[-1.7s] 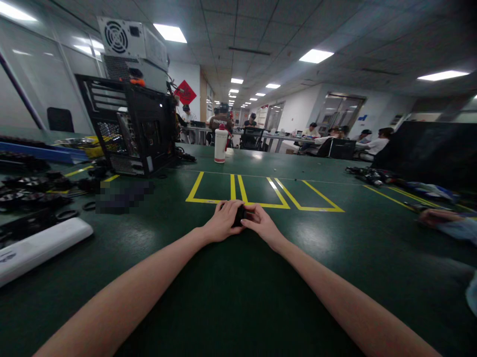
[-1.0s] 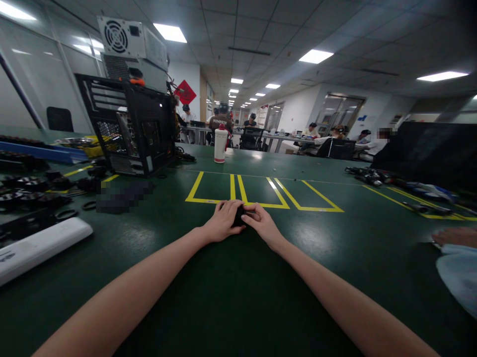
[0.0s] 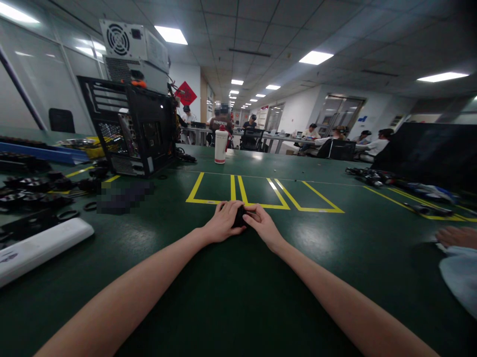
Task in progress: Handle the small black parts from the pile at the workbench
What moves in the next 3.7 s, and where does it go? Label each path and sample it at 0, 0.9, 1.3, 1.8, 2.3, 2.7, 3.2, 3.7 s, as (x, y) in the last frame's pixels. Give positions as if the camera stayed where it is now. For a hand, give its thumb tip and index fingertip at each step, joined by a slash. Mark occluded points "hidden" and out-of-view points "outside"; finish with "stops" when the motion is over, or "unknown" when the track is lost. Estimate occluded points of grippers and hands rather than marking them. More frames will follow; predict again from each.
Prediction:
right hand: (246, 217)/(245, 210) (244, 220)/(245, 209) (245, 219)/(246, 208) (245, 220)/(245, 207) (248, 224)/(245, 212) (249, 222)/(247, 208) (244, 221)/(247, 210) (252, 225)/(253, 217)

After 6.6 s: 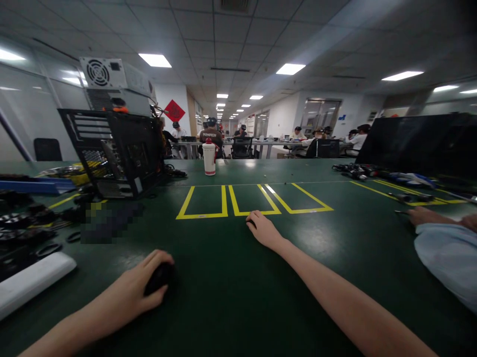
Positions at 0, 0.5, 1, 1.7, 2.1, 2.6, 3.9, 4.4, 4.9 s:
small rounded black plastic part: (159, 279) (231, 223) (230, 222) (227, 233) stops
left hand: (165, 285)/(172, 262) (236, 234)/(239, 214) (235, 233)/(234, 213) (232, 247)/(233, 217) stops
right hand: (249, 223)/(247, 222) (235, 221)/(235, 221) (233, 222)/(235, 219) (234, 232)/(232, 225) (233, 232)/(230, 224) (232, 231)/(230, 224) (232, 231)/(230, 224) (231, 232)/(229, 225) (230, 238)/(229, 226)

